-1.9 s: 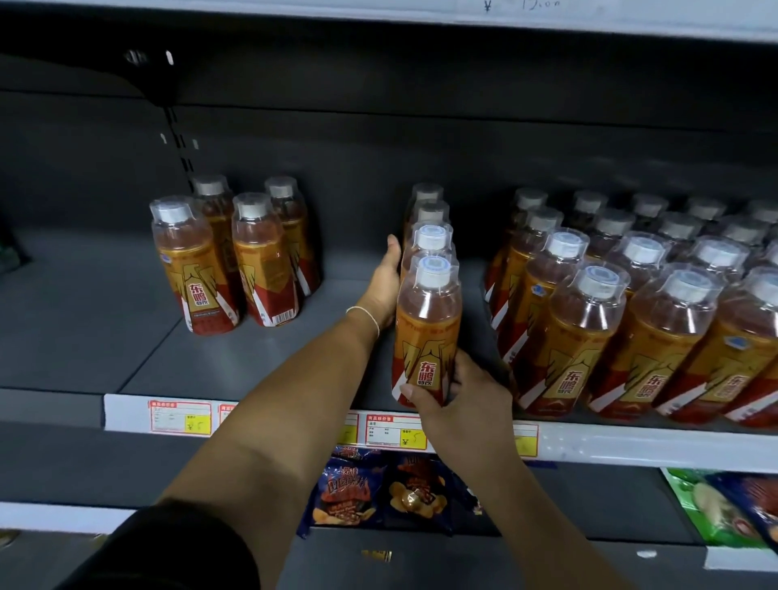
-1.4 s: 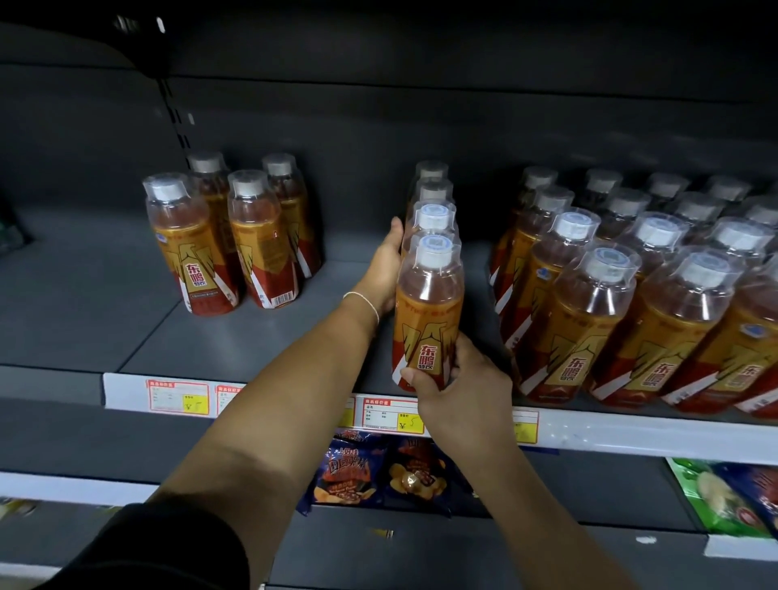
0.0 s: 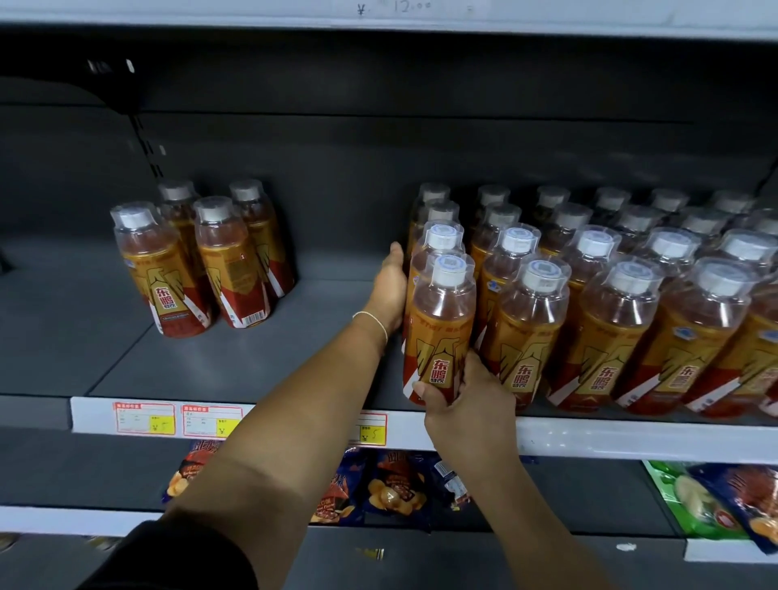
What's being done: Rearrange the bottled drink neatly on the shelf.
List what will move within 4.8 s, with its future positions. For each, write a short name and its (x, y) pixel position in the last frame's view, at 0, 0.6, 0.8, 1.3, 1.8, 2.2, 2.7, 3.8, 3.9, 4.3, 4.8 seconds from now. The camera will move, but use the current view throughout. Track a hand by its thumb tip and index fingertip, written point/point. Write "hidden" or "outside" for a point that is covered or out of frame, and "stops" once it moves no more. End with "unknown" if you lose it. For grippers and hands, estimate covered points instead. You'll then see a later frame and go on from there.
amber drink bottle with clear cap: (231, 264) (231, 264) (231, 264) (231, 264) (231, 264) (231, 264) (231, 264) (330, 259) (332, 253) (334, 242) (329, 237)
left hand: (399, 244)/(438, 259) (412, 285)/(440, 296) (408, 285)/(447, 303) (398, 295)/(445, 323) (382, 311)/(383, 309) (324, 322)/(326, 310) (183, 300)/(192, 281) (309, 299)/(324, 291) (302, 300)/(325, 281) (271, 280)/(281, 261) (273, 272)/(234, 247)
right hand: (421, 380)/(458, 344) (420, 377)/(455, 352) (422, 378)/(456, 352) (429, 377)/(463, 355) (445, 391)/(458, 379) (357, 377)/(361, 361) (244, 319)/(271, 286) (317, 292)/(349, 272) (321, 287)/(348, 270) (326, 276)/(350, 266) (324, 275)/(354, 264)

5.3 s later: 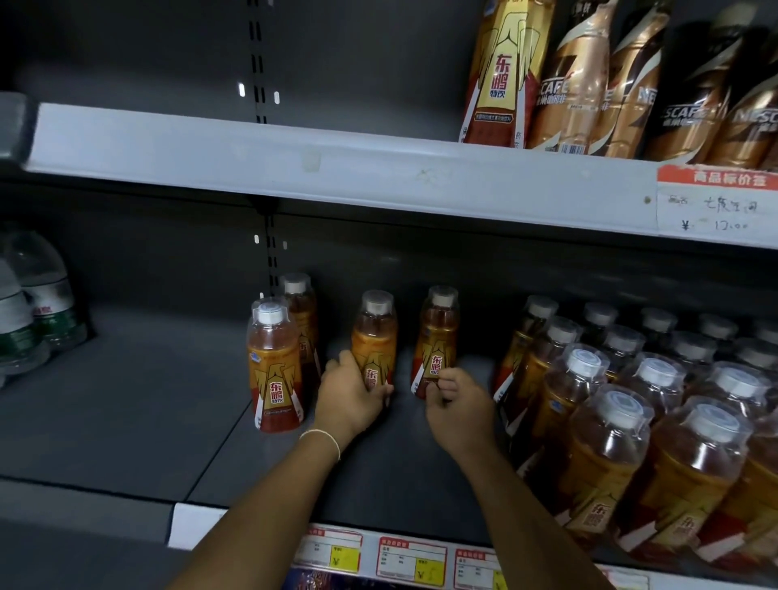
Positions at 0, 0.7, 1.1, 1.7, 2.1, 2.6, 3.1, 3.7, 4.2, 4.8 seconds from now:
amber drink bottle with clear cap: (374, 346) (436, 374) (440, 368) (435, 350) stops
amber drink bottle with clear cap: (275, 366) (275, 366) (275, 366) (275, 366) (278, 366) (332, 392) (440, 410) (452, 408) (442, 385) (442, 385)
amber drink bottle with clear cap: (301, 322) (301, 322) (301, 322) (301, 322) (301, 322) (301, 322) (301, 322) (301, 322) (294, 329) (305, 350)
left hand: (390, 384)/(356, 362) (422, 418)/(422, 388) (425, 410)/(426, 382) (362, 388)/(366, 365) (243, 390)/(256, 377) (308, 401)/(324, 405) (409, 413)/(423, 433) (412, 407)/(417, 425) (282, 367)/(287, 345) (273, 366)/(287, 351)
right hand: (432, 386)/(433, 378) (443, 400)/(439, 382) (442, 401)/(445, 377) (408, 406)/(406, 405) (293, 417)/(309, 367) (327, 431)/(346, 404) (429, 458)/(452, 410) (443, 451)/(470, 422) (335, 396)/(343, 366) (293, 387)/(310, 364)

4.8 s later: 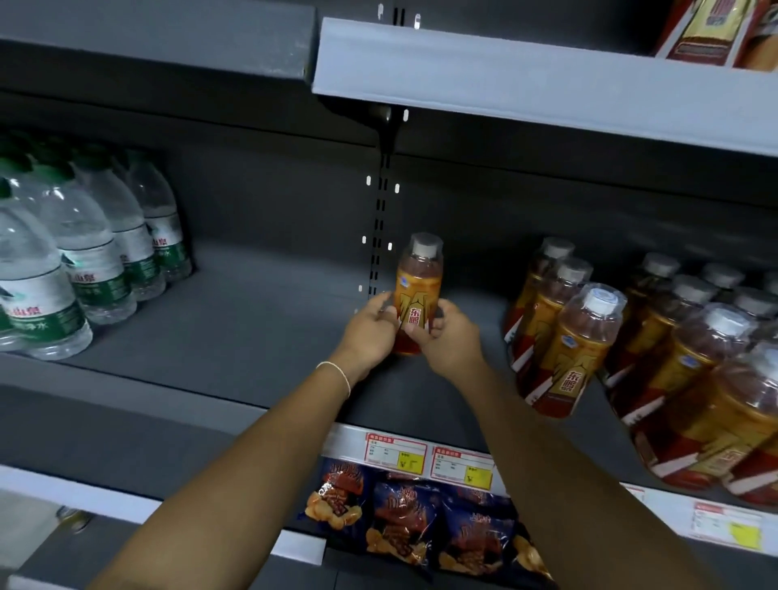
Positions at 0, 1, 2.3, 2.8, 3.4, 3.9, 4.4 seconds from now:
amber drink bottle with clear cap: (535, 282) (535, 282) (535, 282) (535, 282) (535, 282) (565, 258) (603, 264)
amber drink bottle with clear cap: (548, 310) (548, 310) (548, 310) (548, 310) (548, 310) (581, 284) (620, 291)
amber drink bottle with clear cap: (575, 350) (575, 350) (575, 350) (575, 350) (575, 350) (597, 317) (636, 325)
amber drink bottle with clear cap: (417, 293) (588, 396) (581, 388) (578, 387) (573, 387) (564, 384) (604, 391)
left hand: (390, 307)/(396, 294) (564, 386)/(560, 424) (574, 365)/(577, 371) (527, 335)/(510, 331) (522, 297)/(571, 316) (529, 297)/(574, 315) (562, 304)/(616, 324)
right hand: (405, 327)/(418, 307) (571, 430)/(587, 410) (553, 441)/(563, 394) (558, 440)/(579, 397) (558, 436)/(576, 414) (561, 438)/(584, 408) (599, 442)/(624, 422)

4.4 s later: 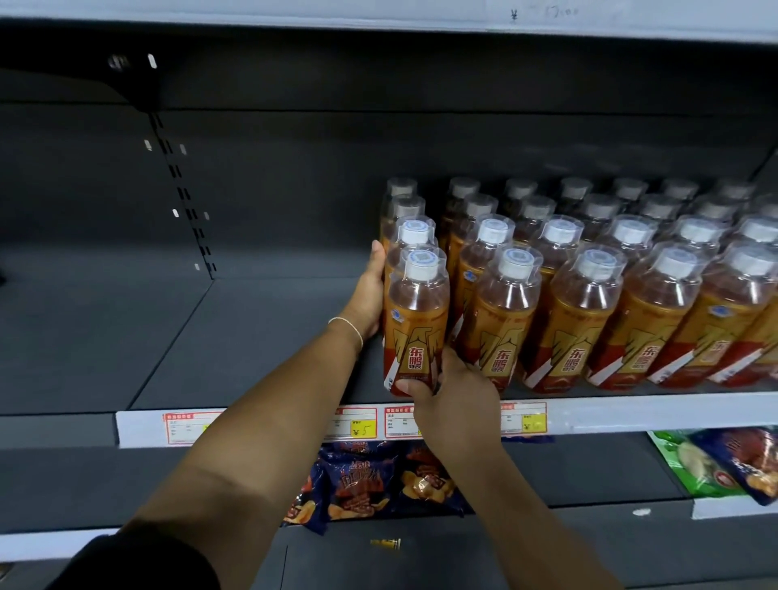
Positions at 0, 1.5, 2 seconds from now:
left hand: (376, 244)/(424, 253) (445, 384)/(416, 336) (446, 373)/(414, 335)
right hand: (403, 370)/(435, 347) (471, 377)/(502, 381) (478, 377)/(508, 373)

